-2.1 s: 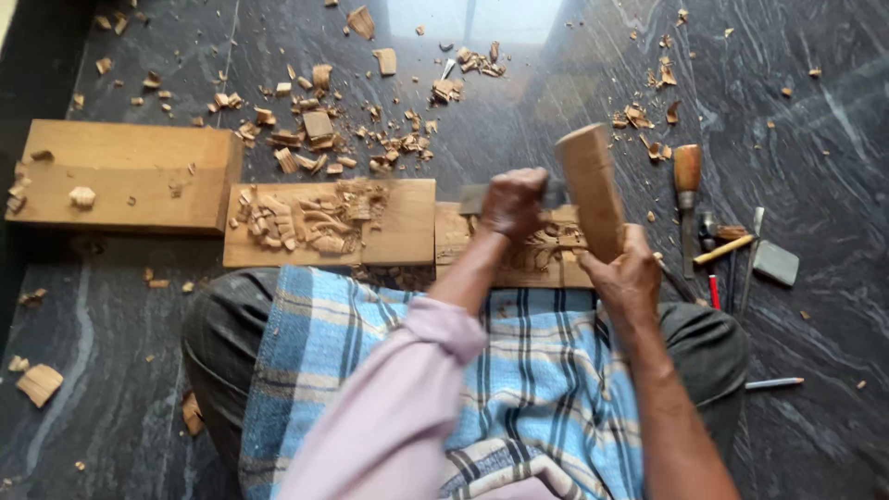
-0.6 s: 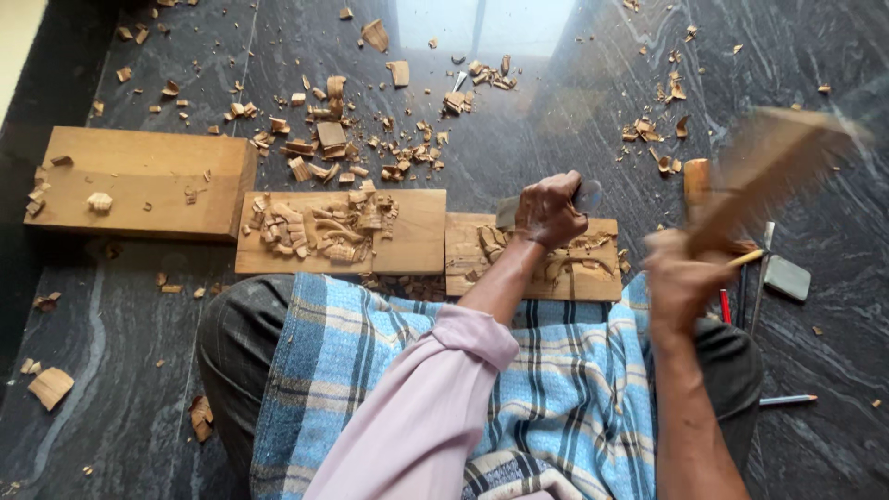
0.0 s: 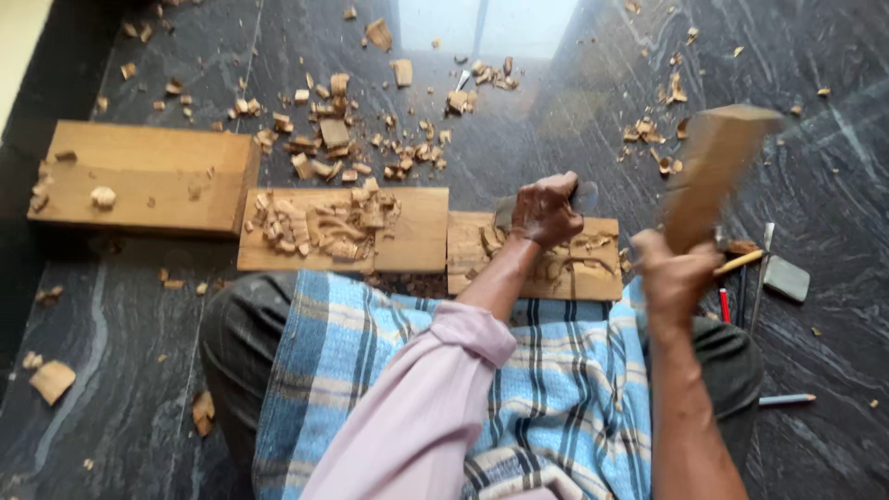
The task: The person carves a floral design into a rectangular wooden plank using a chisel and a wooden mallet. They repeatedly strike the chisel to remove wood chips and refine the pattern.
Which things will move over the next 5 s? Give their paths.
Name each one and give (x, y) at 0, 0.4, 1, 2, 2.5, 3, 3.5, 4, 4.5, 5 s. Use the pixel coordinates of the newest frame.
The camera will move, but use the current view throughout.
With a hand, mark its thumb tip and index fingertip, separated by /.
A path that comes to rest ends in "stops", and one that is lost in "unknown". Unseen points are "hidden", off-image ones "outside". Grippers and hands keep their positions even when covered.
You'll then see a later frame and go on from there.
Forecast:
wooden block mallet: (708, 183) (740, 173) (615, 196) (734, 179) (603, 194) (691, 168) (614, 182) (631, 175) (750, 162) (587, 185)
wide flat metal chisel: (545, 206) (546, 200) (538, 199) (539, 202) (529, 202) (530, 197) (527, 199) (525, 199) (521, 195) (513, 196)
left hand: (570, 199)/(568, 193) (572, 199)/(568, 190) (569, 205)/(563, 193) (565, 199)/(562, 190) (562, 199)/(556, 190) (557, 195)/(555, 188) (555, 196)/(551, 189) (553, 191)/(549, 186) (546, 190)/(544, 184) (546, 196)/(540, 189)
right hand: (643, 236)/(668, 229) (639, 232)/(667, 227) (617, 241)/(640, 229) (632, 232)/(659, 215) (607, 243)/(626, 230) (618, 231)/(639, 222) (606, 232)/(635, 215) (609, 226)/(640, 211) (621, 226)/(647, 212) (597, 232)/(619, 220)

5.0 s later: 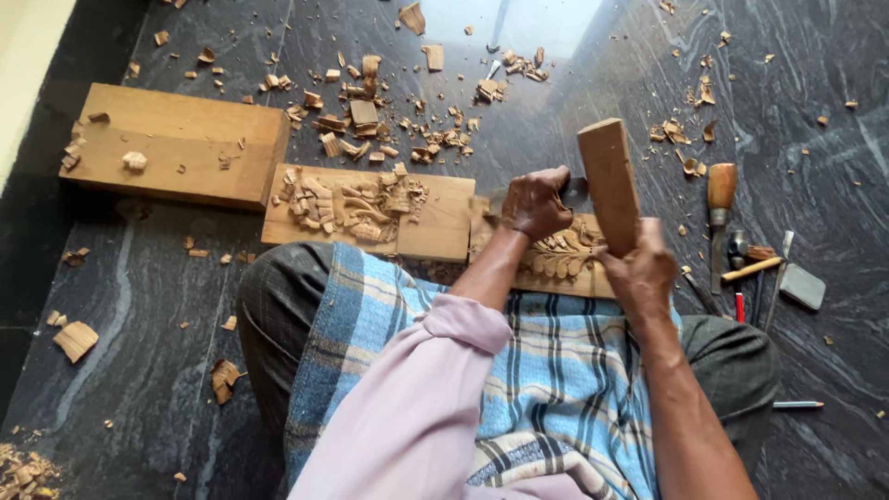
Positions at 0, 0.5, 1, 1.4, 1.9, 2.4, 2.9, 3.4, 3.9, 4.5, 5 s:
wooden block mallet: (610, 192) (696, 166) (604, 193) (605, 190) (705, 210) (731, 231) (716, 221) (661, 220) (793, 200) (817, 233) (632, 218)
wide flat metal chisel: (535, 197) (531, 199) (530, 200) (527, 195) (584, 187) (580, 251) (561, 220) (558, 220) (550, 213) (560, 222) (551, 221)
left hand: (567, 200)/(562, 192) (557, 196)/(556, 189) (555, 195)/(556, 190) (556, 194)/(551, 188) (642, 198)/(627, 189) (617, 260)/(614, 254) (589, 216)/(586, 215) (595, 219)/(586, 215) (595, 215)/(590, 214) (593, 217)/(586, 216) (599, 228)/(584, 218)
right hand: (616, 239)/(640, 228) (623, 226)/(658, 215) (604, 238)/(639, 219) (606, 241)/(635, 232) (641, 262)/(680, 255) (674, 260)/(691, 265) (663, 257)/(683, 264) (650, 267)/(681, 250) (694, 260)/(735, 249) (693, 265)/(733, 251) (644, 261)/(671, 253)

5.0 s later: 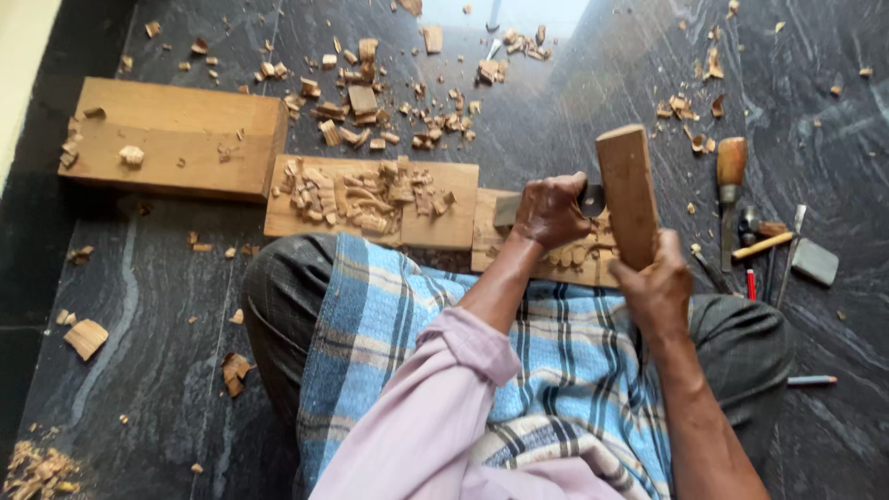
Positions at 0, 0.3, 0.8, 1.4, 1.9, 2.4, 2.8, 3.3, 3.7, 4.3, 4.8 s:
wooden block mallet: (631, 200) (690, 190) (644, 189) (720, 185) (786, 202) (626, 195) (613, 200) (720, 165) (728, 170) (644, 200) (673, 217)
wide flat metal chisel: (549, 206) (548, 208) (543, 207) (544, 207) (563, 209) (546, 201) (533, 202) (530, 201) (529, 198) (538, 202) (514, 152)
left hand: (597, 211)/(582, 201) (593, 211)/(577, 199) (585, 207)/(575, 200) (578, 206)/(568, 201) (604, 203)/(599, 203) (584, 199)/(573, 194) (573, 194)/(566, 195) (566, 196)/(561, 194) (571, 197)/(560, 196) (583, 204)/(578, 201) (555, 133)/(561, 151)
right hand: (643, 243)/(671, 234) (647, 239)/(680, 231) (616, 247)/(650, 229) (640, 235)/(680, 220) (701, 236)/(742, 230) (633, 242)/(671, 220) (607, 250)/(630, 238) (640, 224)/(662, 220) (636, 237)/(659, 227) (603, 251)/(630, 234) (627, 246)/(639, 246)

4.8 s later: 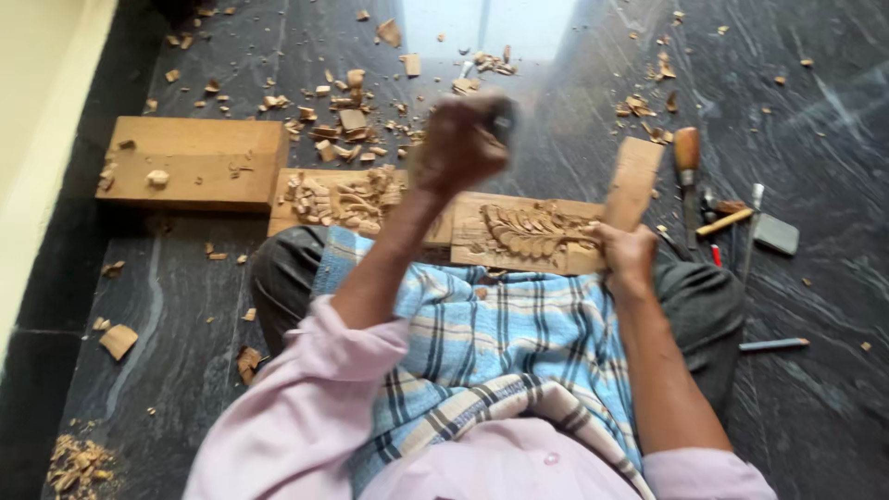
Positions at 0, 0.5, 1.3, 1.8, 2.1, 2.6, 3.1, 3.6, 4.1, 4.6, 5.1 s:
wooden block mallet: (629, 194) (628, 198) (621, 193) (628, 189) (638, 182) (655, 184) stops
wide flat metal chisel: (465, 139) (418, 147) (407, 157) (407, 169) (399, 165) (394, 152) (402, 147) (407, 145) (407, 143) (416, 149) (392, 167)
wooden plank with carved leaf design: (529, 233) (529, 233) (529, 233) (529, 233) (529, 233) (532, 221) (566, 179) (562, 173) (529, 157) (529, 202) (522, 201)
left hand: (499, 119)/(506, 135) (425, 134)/(430, 147) (404, 121)/(399, 127) (394, 122)/(401, 137) (384, 120)/(393, 132) (376, 99)/(390, 100) (382, 95)/(396, 96) (388, 93)/(404, 97) (384, 90)/(403, 93) (395, 93)/(412, 97) (391, 127)/(395, 130)
right hand: (592, 226)/(604, 226) (594, 224)/(604, 222) (592, 220)/(603, 217) (602, 222)/(623, 218) (624, 220)/(651, 207) (495, 273)/(516, 176) (557, 157)/(623, 155) (588, 188)/(543, 148) (541, 200)/(553, 121) (558, 248)/(550, 175) (592, 206)/(623, 162)

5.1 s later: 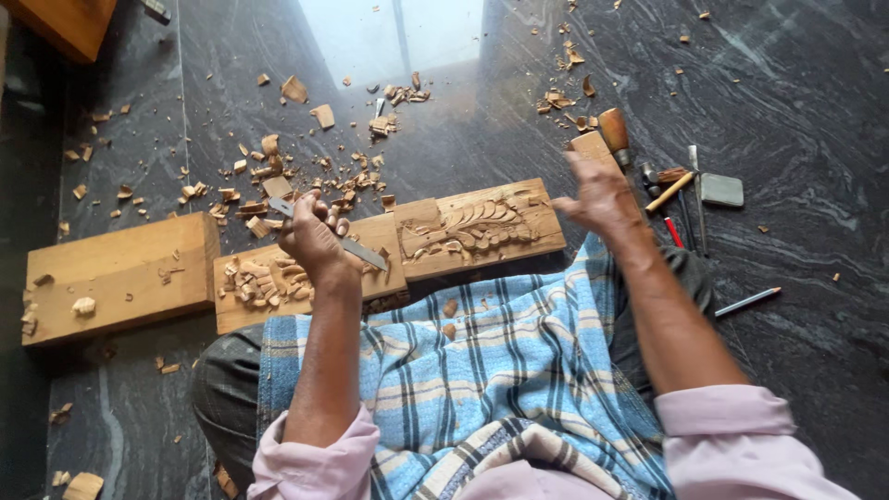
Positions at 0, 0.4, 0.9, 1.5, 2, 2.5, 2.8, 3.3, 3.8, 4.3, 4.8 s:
wooden block mallet: (600, 167) (601, 176) (621, 149) (793, 214) (783, 168) (681, 181) (786, 163) (830, 183) (661, 184) (737, 155) (659, 188)
wide flat metal chisel: (328, 233) (420, 208) (463, 163) (595, 208) (594, 203) (592, 206) (600, 203) (588, 199) stops
left hand: (315, 195)/(319, 197) (408, 164)/(420, 163) (496, 155)/(490, 149) (627, 208)/(623, 188) (625, 196)/(621, 176) (622, 199)/(617, 179) (632, 198)/(628, 185) (620, 191)/(611, 183) stops
right hand: (545, 212)/(563, 159) (608, 214)/(626, 175) (603, 177)/(608, 176) (764, 234)/(757, 225) (753, 196)/(787, 150) (697, 204)/(705, 169) (768, 183)/(781, 151) (807, 185)/(791, 185) (693, 192)/(704, 158) (713, 183)/(726, 151) (688, 196)/(682, 171)

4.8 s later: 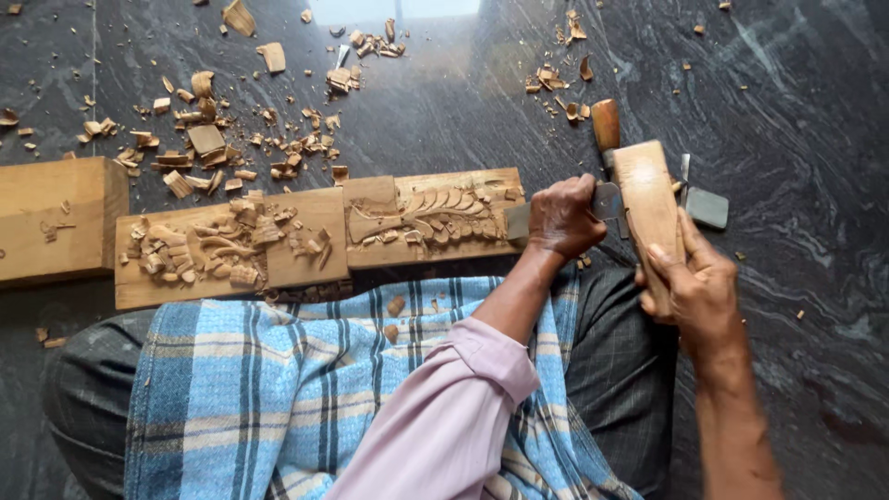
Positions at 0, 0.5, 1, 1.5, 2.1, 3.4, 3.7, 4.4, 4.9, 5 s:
wooden block mallet: (651, 222) (760, 205) (660, 209) (649, 215) (707, 220) (736, 151) (681, 147) (696, 142) (657, 142) (666, 141)
wide flat metal chisel: (563, 212) (567, 212) (558, 206) (560, 209) (581, 212) (559, 191) (560, 189) stops
left hand: (597, 204)/(591, 195) (595, 206)/(591, 196) (594, 207)/(588, 196) (592, 196)/(584, 189) (614, 205)/(609, 197) (591, 179)/(584, 175) (589, 177)/(584, 171) (587, 174)/(580, 166) (580, 172)/(574, 164) (580, 172)/(574, 164)
right hand: (682, 238)/(680, 207) (719, 229)/(721, 202) (673, 244)/(690, 200) (663, 245)/(678, 202) (675, 245)/(719, 212) (713, 190)/(738, 157) (686, 186)/(691, 170) (691, 185)/(705, 154) (686, 173)/(698, 149) (659, 190)/(686, 148)

